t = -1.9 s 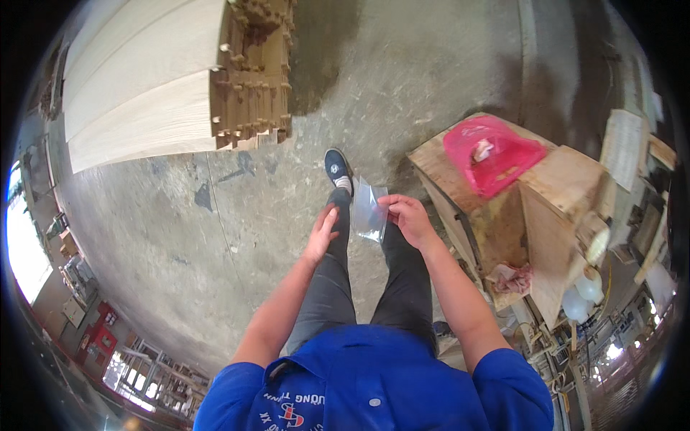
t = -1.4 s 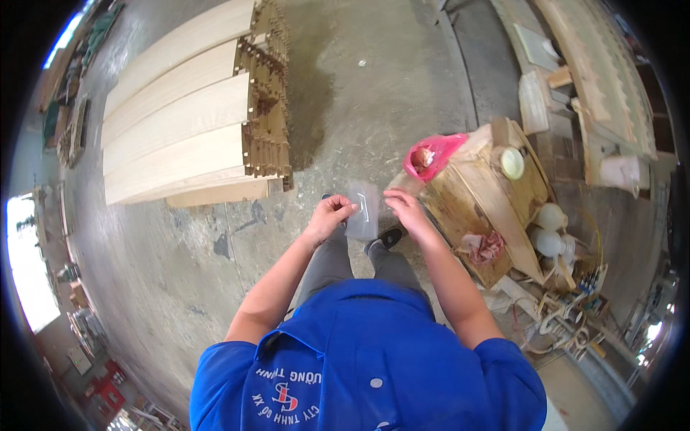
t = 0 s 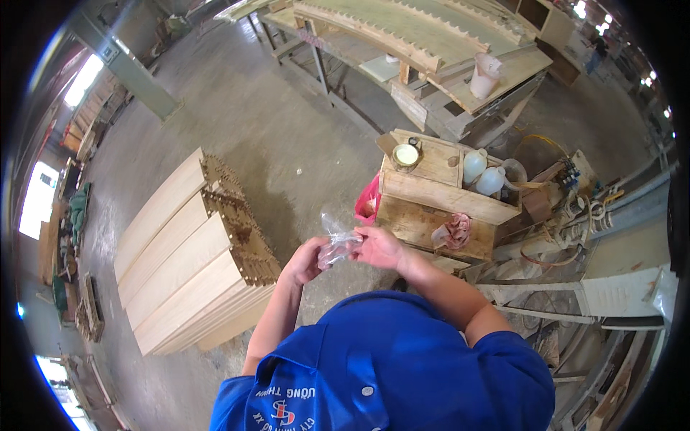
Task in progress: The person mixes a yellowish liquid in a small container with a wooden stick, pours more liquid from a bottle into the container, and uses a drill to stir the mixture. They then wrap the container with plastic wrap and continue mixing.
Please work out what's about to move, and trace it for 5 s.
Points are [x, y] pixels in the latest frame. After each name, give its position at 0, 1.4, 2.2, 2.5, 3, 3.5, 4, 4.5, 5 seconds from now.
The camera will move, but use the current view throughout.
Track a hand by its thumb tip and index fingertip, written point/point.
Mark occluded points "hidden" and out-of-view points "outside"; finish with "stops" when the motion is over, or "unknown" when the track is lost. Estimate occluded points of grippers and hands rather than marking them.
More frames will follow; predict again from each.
clear plastic bag: [339, 244] [393, 207] [402, 203] [404, 201] [406, 225] [405, 207] [377, 190] [325, 156] [337, 148]
small cup with flat wooden handle: [405, 156] [405, 156] [405, 156] [405, 156] [405, 156] [405, 156] [405, 156] [415, 177] [402, 150]
left hand: [327, 236]/[334, 241] [374, 214]/[371, 206] [392, 210]/[394, 192] [397, 191]/[395, 184] [396, 183]/[401, 199] [390, 198]/[397, 195] [364, 176]/[376, 179] [312, 145]/[324, 144] [326, 138]/[339, 141]
right hand: [356, 225]/[356, 235] [412, 192]/[417, 191] [412, 200]/[415, 178] [418, 212]/[415, 206] [427, 218]/[416, 231] [406, 211]/[392, 204] [378, 196]/[372, 190] [387, 149]/[390, 142] [404, 104]/[408, 106]

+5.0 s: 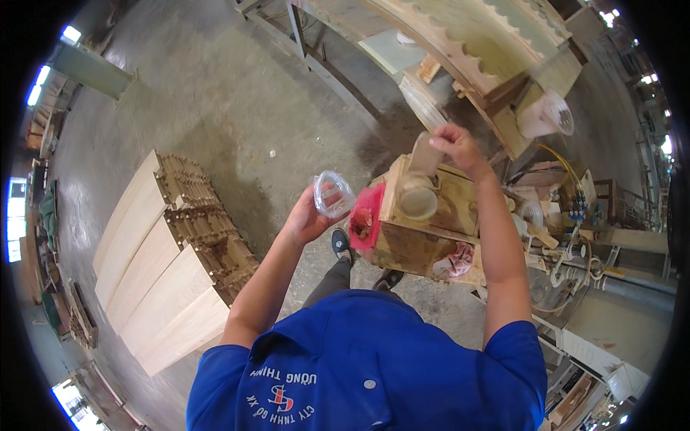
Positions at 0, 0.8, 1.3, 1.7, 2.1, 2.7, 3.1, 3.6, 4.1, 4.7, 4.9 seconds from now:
clear plastic bag: [333, 195] [467, 269] [492, 293] [497, 332] [498, 321] [511, 331] [516, 311] [499, 276] [506, 273] [516, 263] [513, 267]
small cup with flat wooden handle: [417, 198] [518, 282] [553, 351] [553, 385] [557, 383] [550, 327] [541, 297] [511, 253] [515, 245] [535, 246] [535, 248]
flat wooden stirring stick: [542, 236] hidden hidden hidden hidden hidden hidden [542, 232] [552, 242] [540, 254] [537, 257]
left hand: [316, 181]/[334, 183] [458, 246]/[485, 243] [494, 275]/[520, 266] [507, 323]/[539, 294] [506, 320]/[526, 281] [518, 355]/[524, 277] [525, 319]/[522, 262] [490, 314]/[500, 225] [498, 299]/[509, 231] [516, 295]/[520, 216] [515, 295]/[519, 219]
right hand: [431, 142]/[436, 145] [594, 282]/[605, 269] [600, 364]/[614, 360] [600, 389]/[616, 387] [599, 390]/[614, 388] [599, 372]/[614, 372] [593, 329]/[607, 319] [546, 222]/[548, 220] [552, 240]/[554, 233] [535, 271]/[538, 263] [536, 274]/[538, 266]

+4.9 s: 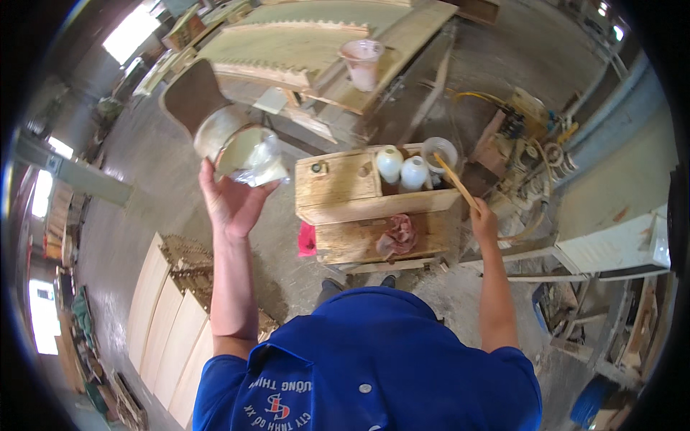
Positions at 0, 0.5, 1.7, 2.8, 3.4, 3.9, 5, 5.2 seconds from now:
clear plastic bag: [262, 163] [211, 191] [137, 284] [121, 293] [124, 291] [128, 292] [131, 297] [132, 287]
small cup with flat wooden handle: [229, 138] [189, 166] [108, 271] [90, 282] [93, 280] [100, 281] [106, 275] [107, 265]
flat wooden stirring stick: [457, 183] [427, 184] [123, 333] [125, 354] [129, 349] [129, 352] [129, 352] [126, 336]
left hand: [201, 161]/[246, 135] [173, 192]/[199, 164] [99, 290]/[117, 255] [80, 301]/[98, 256] [83, 298]/[103, 255] [89, 296]/[105, 257] [93, 295]/[117, 258] [93, 283]/[117, 251]
right hand: [475, 203]/[476, 195] [459, 225]/[457, 215] [168, 349]/[137, 348] [166, 363]/[137, 358] [168, 361]/[140, 353] [168, 365]/[140, 355] [171, 368]/[164, 363] [170, 355]/[156, 349]

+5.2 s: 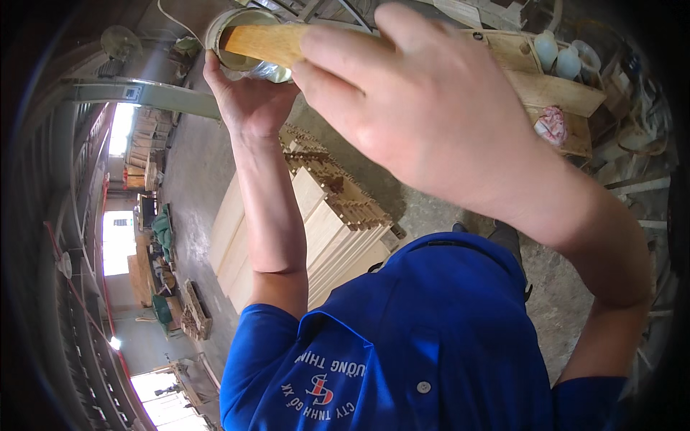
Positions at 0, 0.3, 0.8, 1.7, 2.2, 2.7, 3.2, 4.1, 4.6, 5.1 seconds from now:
clear plastic bag: [272, 72] [270, 77] [266, 81] [282, 82] [293, 84] [289, 77] [290, 70] [294, 75] [303, 63] [292, 77]
small cup with flat wooden handle: [241, 38] [235, 40] [230, 43] [246, 55] [257, 58] [253, 61] [257, 45] [262, 45] [274, 33] [265, 45]
flat wooden stirring stick: [280, 44] [282, 57] [277, 66] [277, 80] [301, 67] [311, 50] [297, 47] [293, 60] [310, 39] [315, 64]
left hand: [207, 55]/[261, 29] [197, 64]/[250, 41] [197, 66]/[251, 40] [220, 73]/[263, 47] [234, 71]/[269, 50] [231, 73]/[261, 50] [230, 60]/[265, 34] [234, 60]/[270, 33] [244, 54]/[276, 30] [244, 60]/[276, 39]
right hand: [364, 99]/[342, 77] [360, 100]/[326, 76] [355, 123]/[335, 101] [353, 124]/[318, 98] [380, 90]/[325, 78] [402, 78]/[358, 63] [381, 68]/[320, 58] [378, 65]/[307, 61] [415, 59]/[344, 49] [415, 80]/[346, 69]

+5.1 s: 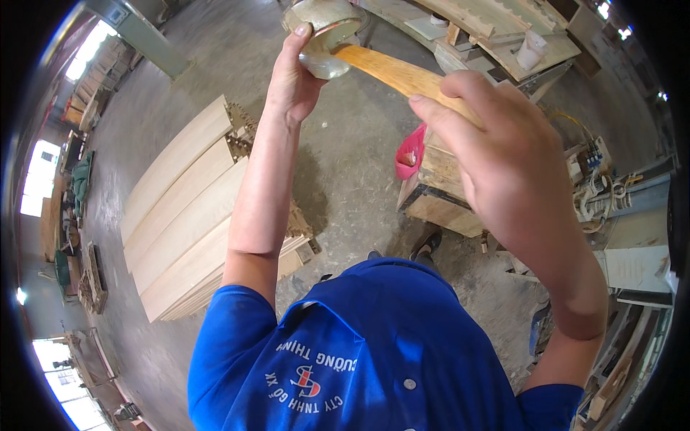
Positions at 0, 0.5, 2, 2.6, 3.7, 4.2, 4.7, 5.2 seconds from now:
clear plastic bag: [326, 65] [325, 55] [346, 69] [345, 70] [338, 74] [346, 72] [353, 70] [397, 80]
small cup with flat wooden handle: [321, 22] [318, 13] [335, 24] [334, 28] [335, 34] [340, 33] [345, 32] [387, 47]
flat wooden stirring stick: [404, 78] [390, 48] [398, 68] [397, 59] [403, 90] [400, 95] [424, 107] [510, 114]
left hand: [301, 23]/[327, 21] [295, 19]/[321, 14] [304, 29]/[345, 29] [300, 31]/[340, 30] [313, 36]/[341, 39] unknown
right hand: [475, 137]/[434, 100] [466, 115]/[422, 75] [493, 124]/[452, 98] [495, 124]/[463, 93] [507, 160]/[472, 127] [452, 142]/[437, 117] [480, 165]/[460, 137] [532, 178]/[526, 153]

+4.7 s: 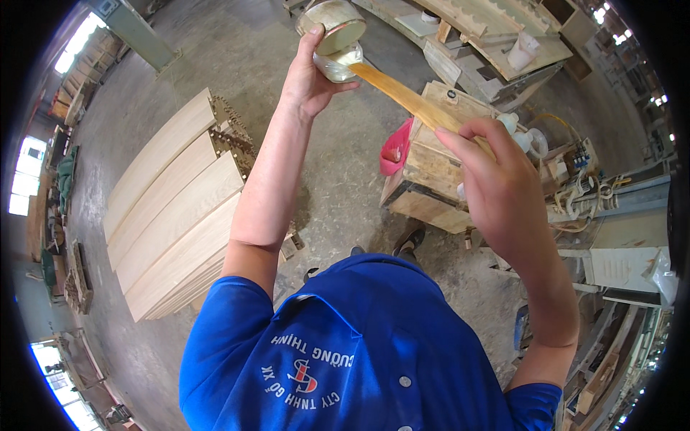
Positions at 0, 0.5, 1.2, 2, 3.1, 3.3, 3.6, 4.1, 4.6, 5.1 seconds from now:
clear plastic bag: [339, 65] [383, 76] [446, 85] [465, 77] [391, 57] [403, 63] [413, 59] [411, 83] [418, 128] [432, 129]
small cup with flat wooden handle: [332, 26] [377, 41] [434, 61] [514, 40] [430, 17] [437, 10] [453, 14] [474, 76] [471, 105] [471, 105]
flat wooden stirring stick: [417, 106] [485, 115] [553, 147] hidden hidden hidden hidden [550, 150] stops
left hand: [314, 27]/[341, 30] [353, 39]/[381, 48] [431, 56]/[433, 63] [444, 44]/[468, 53] [372, 54]/[376, 45] [379, 58]/[384, 48] [389, 49]/[397, 41] [387, 73]/[406, 66] [404, 113]/[413, 111] [414, 113]/[418, 113]
right hand: [469, 165]/[449, 136] [519, 178]/[514, 152] [556, 151]/[559, 148] [533, 38]/[526, 39] [472, 32]/[468, 35] [479, 34]/[474, 36] [493, 37]/[485, 38] [497, 95]/[489, 96] [473, 139]/[462, 143] [448, 107]/[444, 111]

